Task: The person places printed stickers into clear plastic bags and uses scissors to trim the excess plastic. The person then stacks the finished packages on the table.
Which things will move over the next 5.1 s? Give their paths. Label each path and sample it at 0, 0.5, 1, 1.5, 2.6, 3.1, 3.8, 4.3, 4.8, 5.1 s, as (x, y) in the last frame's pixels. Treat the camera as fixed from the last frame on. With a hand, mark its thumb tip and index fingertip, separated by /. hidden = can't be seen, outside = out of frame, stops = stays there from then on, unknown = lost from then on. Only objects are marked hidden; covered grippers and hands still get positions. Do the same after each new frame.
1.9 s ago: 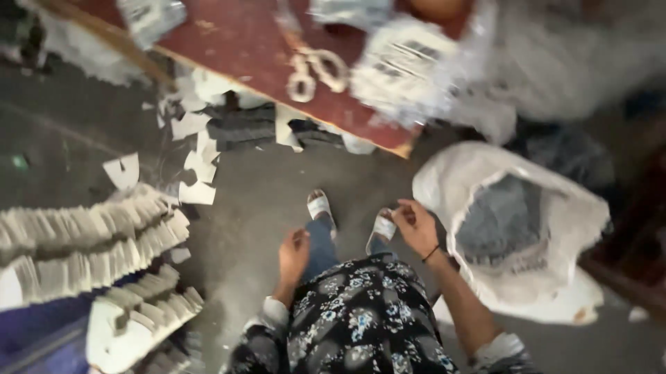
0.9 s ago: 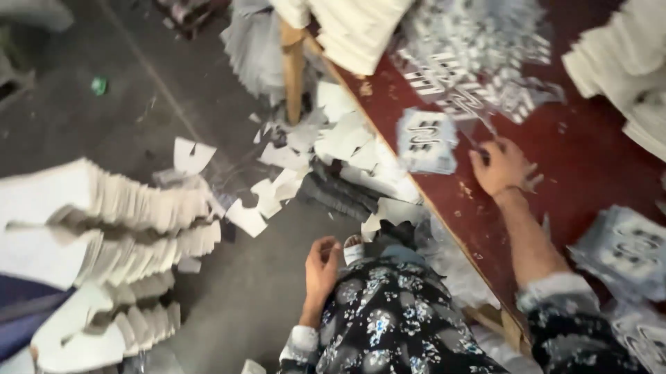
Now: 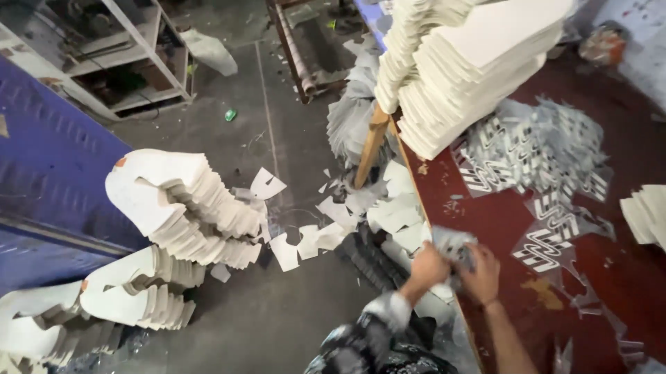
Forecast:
neat stack of bagged stickers: (454, 247) (467, 305) outside outside stops
bundle of stickers in clear plastic: hidden hidden hidden hidden (460, 247) (410, 265) (395, 242) (392, 244) (389, 254) (391, 258)
single printed sticker sheet: (543, 249) (543, 249) (543, 249) (538, 226) hidden hidden hidden hidden hidden hidden
single printed sticker sheet: (557, 216) (557, 216) (557, 216) (557, 216) (557, 216) (514, 228) (488, 239) hidden hidden hidden
left hand: (449, 257)/(430, 245) (447, 310)/(447, 291) outside/(636, 366) (502, 282)/(492, 276) (457, 232)/(459, 242) (392, 253)/(412, 247) (380, 234)/(408, 231) (374, 230)/(408, 225) (371, 226)/(405, 218) (376, 229)/(407, 225)
right hand: (454, 260)/(466, 243) (473, 317)/(479, 311) outside (508, 257)/(539, 238) (458, 267)/(453, 265) (491, 260)/(494, 248) (477, 269)/(479, 256) (405, 245)/(417, 219) (429, 244)/(428, 242) (420, 258)/(421, 255)

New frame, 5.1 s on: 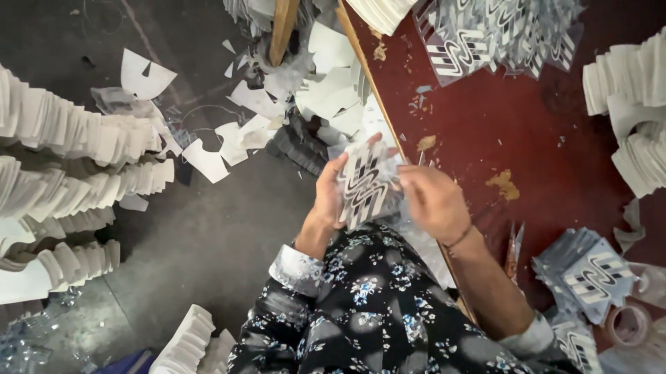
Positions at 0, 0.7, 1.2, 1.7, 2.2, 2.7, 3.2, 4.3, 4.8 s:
bundle of stickers in clear plastic: (366, 185) (364, 183) (328, 177) (374, 159) (379, 157) (345, 142) (350, 139) (387, 160) (371, 181)
loose heap of untrimmed stickers: hidden hidden hidden hidden hidden outside outside (510, 129) (510, 129)
single printed sticker sheet: (458, 54) (458, 54) (481, 74) (517, 140) hidden hidden hidden hidden hidden
left hand: (343, 152)/(381, 136) (346, 173)/(373, 166) (313, 173)/(330, 136) (376, 174)/(375, 125) (361, 148)/(380, 116) (322, 129)/(338, 101) (335, 123)/(340, 106) (387, 172)/(381, 130) (359, 154)/(364, 127)
right hand: (403, 181)/(402, 174) (364, 232)/(374, 129) (446, 112)/(484, 80) (528, 167)/(526, 157) (379, 168)/(397, 132) (521, 32)/outside (555, 7)/outside (402, 186)/(399, 173) (468, 159)/(466, 150)

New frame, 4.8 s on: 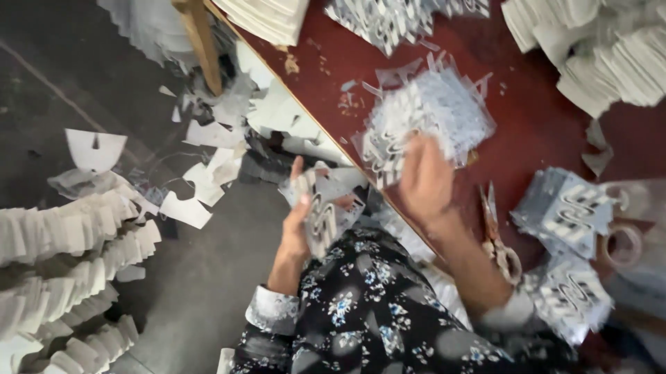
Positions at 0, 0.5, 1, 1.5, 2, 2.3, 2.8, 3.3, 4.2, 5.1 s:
scissors with wrapped handles: (493, 237) (493, 237) (493, 237) (493, 237) (493, 237) (493, 237) (493, 237) (493, 237) (493, 237) (478, 229)
bundle of stickers in clear plastic: (325, 208) (331, 197) (327, 201) (326, 203) (335, 198) (321, 198) (325, 200) (322, 197) (358, 225) (442, 228)
left hand: (299, 191)/(300, 156) (305, 183)/(307, 154) (288, 184)/(307, 151) (298, 190)/(306, 146) (313, 190)/(320, 152) (274, 200)/(304, 151) (309, 190)/(307, 148) (303, 192)/(317, 153) (347, 239)/(378, 191) (415, 220)/(425, 206)
right hand: (407, 149)/(403, 140) (396, 167)/(397, 159) (437, 140)/(436, 133) (408, 139)/(426, 120) (391, 144)/(395, 131) (459, 110)/(461, 105) (429, 145)/(425, 135) (343, 196)/(341, 177) (371, 227)/(366, 190) (488, 238)/(503, 220)

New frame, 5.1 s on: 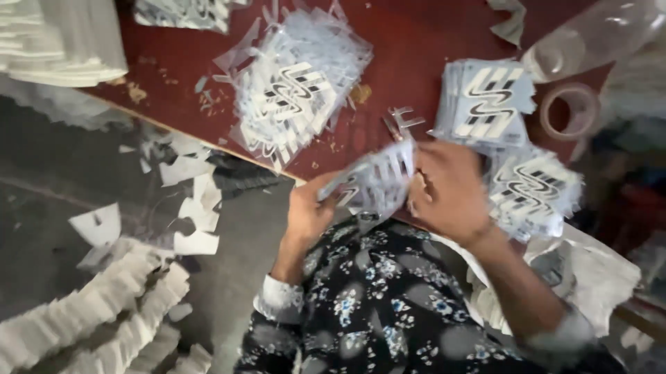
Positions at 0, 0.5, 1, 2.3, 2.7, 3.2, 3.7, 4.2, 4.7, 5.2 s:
scissors with wrapped handles: (414, 166) (431, 167) (444, 279) (463, 284) (427, 253) (411, 249) (413, 244) (412, 251) (418, 256) (455, 230)
bundle of stickers in clear plastic: (373, 185) (324, 208) (337, 231) (311, 208) (334, 230) (332, 230) (349, 233) (347, 234) (347, 240) (297, 150)
left hand: (343, 189)/(345, 171) (316, 225)/(312, 215) (335, 248)/(330, 238) (306, 219)/(301, 206) (346, 239)/(341, 221) (328, 240)/(324, 223) (346, 255)/(341, 227) (349, 235)/(349, 220) (346, 237)/(344, 224) (305, 165)/(306, 147)
right hand: (408, 181)/(415, 156) (428, 195)/(451, 185) (458, 297)/(406, 263) (450, 333)/(415, 288) (405, 315)/(376, 262) (394, 323)/(366, 250) (399, 305)/(379, 269) (400, 304)/(379, 259) (416, 274)/(387, 256) (411, 252)/(407, 226)

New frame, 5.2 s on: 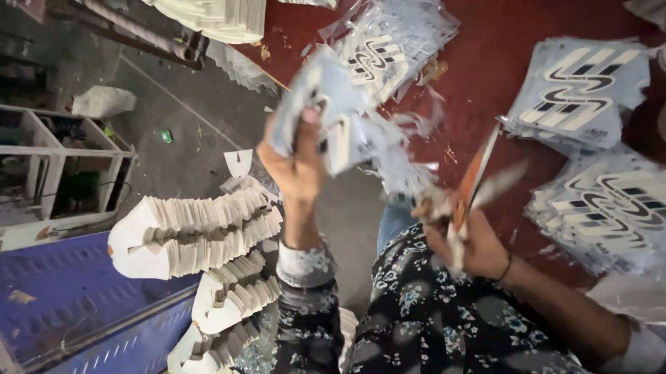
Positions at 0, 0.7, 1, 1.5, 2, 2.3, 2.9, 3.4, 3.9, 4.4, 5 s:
scissors with wrapped handles: (461, 208) (395, 147) (396, 137) (396, 139) (398, 144) (407, 145) (426, 179) (479, 197) (475, 190) stops
bundle of stickers in clear plastic: (323, 112) (335, 68) (342, 62) (350, 57) (356, 66) (378, 77) (395, 53) (604, 80) (534, 50) (511, 27) outside
clear plastic offcuts: (404, 161) (404, 161) (404, 161) (404, 161) (404, 161) (404, 161) (404, 161) (404, 161) (454, 105) (459, 103) (438, 124)
left hand: (308, 119)/(311, 105) (325, 55)/(321, 42) (333, 48)/(329, 38) (333, 45)/(328, 25) (345, 48)/(342, 34) (356, 65)/(355, 38) (400, 53)/(402, 32) (595, 79)/(563, 36) (460, 120)/(477, 109) (454, 129)/(468, 117) (438, 131)/(431, 95)
right hand: (424, 227)/(424, 199) (404, 217)/(387, 188) (398, 186)/(383, 165) (385, 177)/(385, 170) (394, 185)/(391, 172) (391, 179)/(395, 173) (437, 203)/(458, 195) (490, 216)/(510, 205) (486, 189)/(505, 156) (501, 101)/(509, 16) outside

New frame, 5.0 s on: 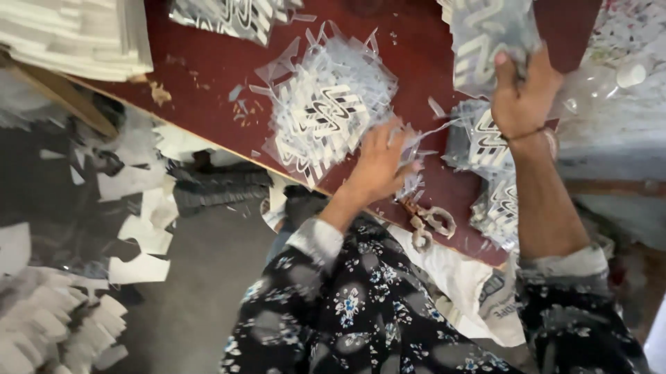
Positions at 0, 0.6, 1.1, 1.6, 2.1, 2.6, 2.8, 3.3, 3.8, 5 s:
scissors with wrapped handles: (414, 212) (431, 201) (434, 223) (417, 213) (438, 189) (419, 209) stops
neat stack of bagged stickers: (481, 137) (481, 137) (481, 137) (481, 137) (481, 137) (481, 137) (481, 137) (496, 134) (478, 138) (474, 143)
bundle of stickers in clear plastic: (494, 44) (323, 133) (340, 121) (408, 121) (434, 121) (514, 107) (524, 112) (531, 86) (498, 127) (478, 140)
clear plastic offcuts: (408, 156) (433, 158) (433, 158) (433, 158) (433, 158) (433, 158) (433, 158) (433, 158) (433, 158) hidden
left hand: (417, 163)/(410, 129) (322, 130)/(306, 108) (325, 122)/(310, 102) (391, 123)/(362, 97) (410, 126)/(381, 97) (509, 105)/(485, 90) (516, 113)/(506, 93) (506, 59)/(509, 64) (474, 115)/(469, 77) (307, 221)/(296, 212)
right hand: (505, 53)/(513, 40) (436, 212)/(443, 191) (465, 249)/(466, 240) (442, 224)/(421, 227) (462, 220)/(450, 221) (446, 222)/(455, 213) (497, 197)/(490, 189) (526, 150)/(543, 126) (528, 150)/(524, 127) unknown

